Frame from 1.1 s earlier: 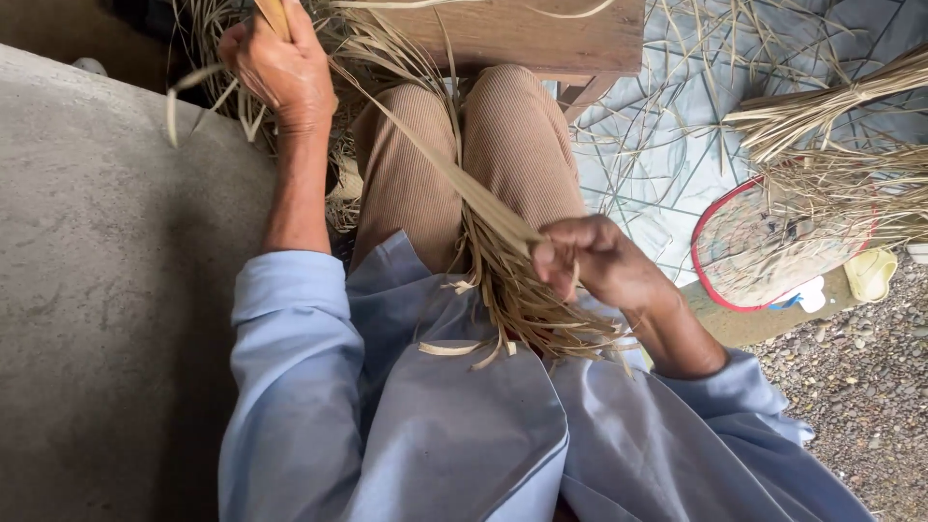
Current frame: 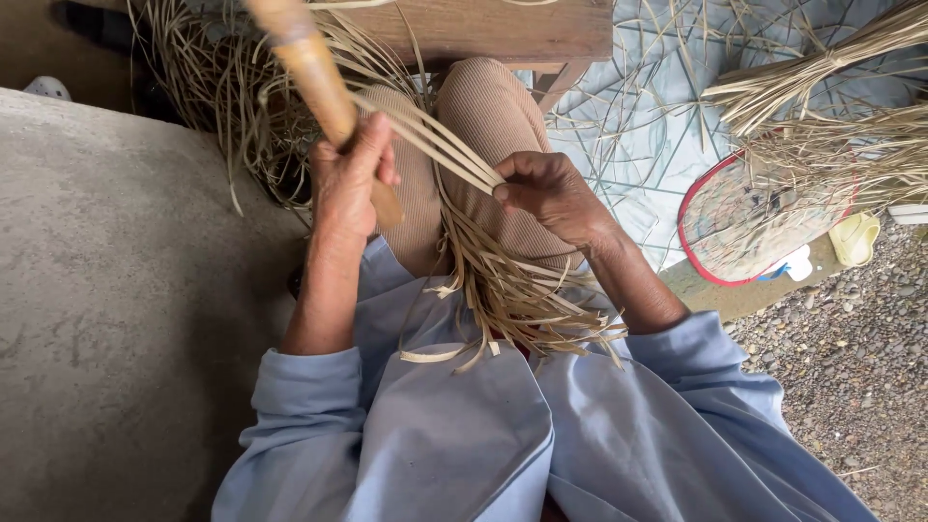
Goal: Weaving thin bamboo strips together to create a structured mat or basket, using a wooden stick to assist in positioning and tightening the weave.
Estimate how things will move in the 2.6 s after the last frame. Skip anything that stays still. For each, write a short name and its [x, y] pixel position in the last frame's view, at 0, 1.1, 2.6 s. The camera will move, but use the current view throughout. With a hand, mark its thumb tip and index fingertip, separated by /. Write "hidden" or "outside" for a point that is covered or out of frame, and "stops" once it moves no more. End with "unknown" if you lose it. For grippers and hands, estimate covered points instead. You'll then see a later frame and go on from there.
thick bamboo stick: [320, 90] [319, 123] [448, 94]
small bunch of thin bamboo strips: [428, 139] [414, 160] [480, 194]
left hand: [395, 118]/[399, 135] [398, 134]/[400, 143] [457, 132]/[446, 163]
right hand: [492, 194]/[487, 183] [476, 102]/[465, 119] [552, 232]/[550, 245]

